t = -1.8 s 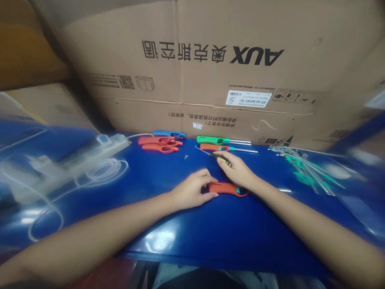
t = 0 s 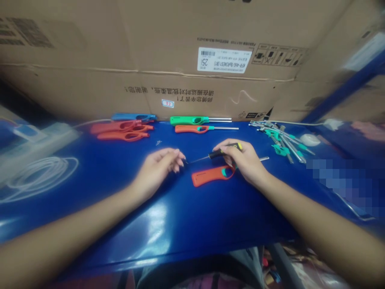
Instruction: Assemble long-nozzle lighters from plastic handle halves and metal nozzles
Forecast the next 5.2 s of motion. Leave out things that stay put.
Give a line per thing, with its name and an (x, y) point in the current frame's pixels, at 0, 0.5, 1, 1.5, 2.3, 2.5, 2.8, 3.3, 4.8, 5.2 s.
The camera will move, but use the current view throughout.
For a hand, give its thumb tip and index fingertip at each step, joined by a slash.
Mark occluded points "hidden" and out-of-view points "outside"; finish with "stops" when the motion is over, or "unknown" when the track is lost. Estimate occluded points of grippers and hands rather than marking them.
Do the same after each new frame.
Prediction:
black and yellow screwdriver: (215, 154) (222, 150) (222, 150) (232, 157) (218, 148) (218, 150) (217, 152) (216, 152) (214, 155) (214, 155)
left hand: (180, 151)/(184, 158) (192, 168)/(192, 162) (193, 168)/(193, 169) (199, 181)/(198, 182) (201, 189)/(204, 169) (199, 189)/(204, 170) (198, 188)/(203, 172) stops
right hand: (221, 148)/(215, 151) (234, 141)/(226, 145) (235, 140)/(227, 145) (229, 147)/(226, 148) (211, 165)/(216, 126) (209, 165)/(213, 128) (210, 168)/(214, 133) (210, 166)/(211, 133) (212, 159)/(203, 140) (218, 148)/(206, 133)

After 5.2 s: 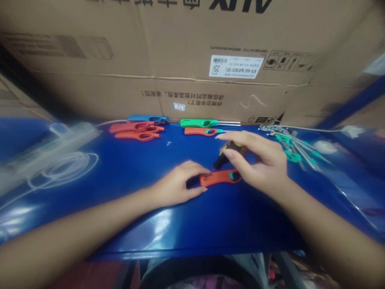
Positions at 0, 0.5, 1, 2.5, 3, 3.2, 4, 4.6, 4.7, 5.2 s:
black and yellow screwdriver: (224, 157) (223, 159) (221, 155) (221, 160) (217, 162) (223, 163) (223, 165) (218, 156) (217, 161) (223, 161)
right hand: (228, 151)/(217, 136) (225, 160)/(214, 138) (224, 160)/(213, 139) (224, 160)/(212, 146) (224, 165)/(206, 150) (218, 165)/(213, 155) (216, 170)/(211, 158) (226, 162)/(207, 141) (223, 165)/(206, 148) (216, 168)/(209, 155)

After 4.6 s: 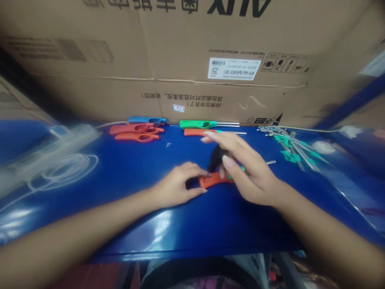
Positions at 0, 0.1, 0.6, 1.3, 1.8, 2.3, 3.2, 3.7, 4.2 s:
orange long-nozzle lighter: (220, 178) (221, 177) (217, 179) (218, 178) (221, 178) (216, 181) (214, 175) (206, 129) (206, 130)
black and yellow screwdriver: (216, 157) (215, 162) (221, 162) (214, 165) (216, 165) (214, 169) (273, 124) (283, 130) (267, 152)
left hand: (206, 191)/(210, 179) (205, 191)/(210, 179) (206, 191)/(210, 178) (205, 191)/(210, 179) (206, 191)/(211, 177) (205, 190)/(208, 182) (196, 181)/(202, 170) (194, 132)/(191, 131) (194, 131)/(192, 127)
right hand: (224, 163)/(205, 142) (221, 166)/(204, 149) (214, 169)/(207, 156) (222, 169)/(203, 157) (223, 166)/(206, 155) (217, 171)/(202, 163) (261, 126)/(262, 122) (274, 128)/(277, 132) (272, 159)/(269, 155)

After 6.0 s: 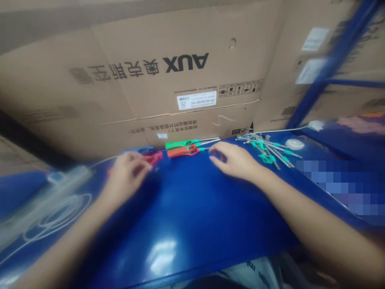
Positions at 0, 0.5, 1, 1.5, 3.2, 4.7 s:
red handle half: (146, 161) (192, 190) (186, 185) (188, 180) (183, 181) (183, 181)
red handle half: (146, 164) (193, 195) (189, 190) (192, 188) (196, 199) (192, 195)
metal nozzle with green collar: hidden hidden hidden hidden (265, 143) (188, 184)
left hand: (150, 168)/(149, 170) (186, 199)/(190, 189) (182, 193)/(184, 179) (182, 192)/(184, 179) (181, 198)/(187, 196) (175, 191)/(178, 177)
right hand: (213, 160)/(210, 157) (202, 200)/(200, 197) (204, 193)/(208, 189) (204, 177)/(208, 177) (264, 146)/(264, 143) (191, 181)/(192, 189)

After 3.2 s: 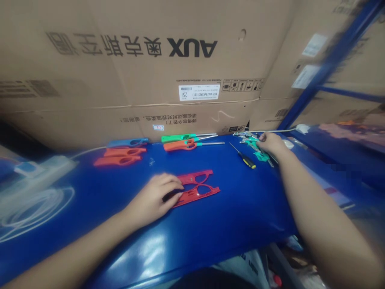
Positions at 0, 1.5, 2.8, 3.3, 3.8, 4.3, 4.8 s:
metal nozzle with green collar: (260, 142) (189, 178) (187, 198) (202, 177) (211, 184) (211, 181) (213, 185)
left hand: (180, 194)/(185, 191) (175, 186)/(179, 172) (186, 203)/(186, 197) (178, 192)/(182, 186) (181, 192)/(186, 188) stops
right hand: (258, 145)/(258, 141) (192, 176)/(192, 184) (190, 199)/(197, 202) (201, 179)/(211, 183) (209, 189)/(218, 188) (209, 181)/(209, 185) (213, 187)/(214, 189)

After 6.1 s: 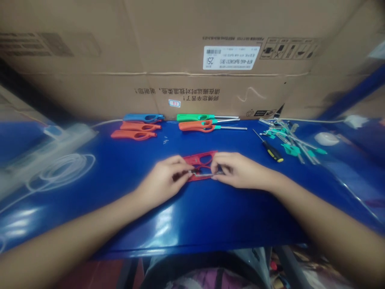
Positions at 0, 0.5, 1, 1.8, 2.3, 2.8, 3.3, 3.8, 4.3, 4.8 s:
left hand: (191, 174)/(197, 171) (191, 173)/(195, 172) (192, 174)/(195, 174) (192, 175)/(195, 173) (192, 174)/(196, 173) (194, 171)/(196, 172) (192, 177)/(194, 179) (190, 186)/(194, 176) (192, 182)/(202, 169) (191, 182)/(202, 174)
right hand: (215, 178)/(215, 176) (214, 177)/(214, 174) (215, 178)/(213, 178) (213, 174)/(217, 175) (213, 177)/(217, 177) (212, 179)/(218, 178) (213, 179)/(220, 178) (209, 175)/(216, 180) (209, 176)/(208, 175) (212, 183)/(207, 179)

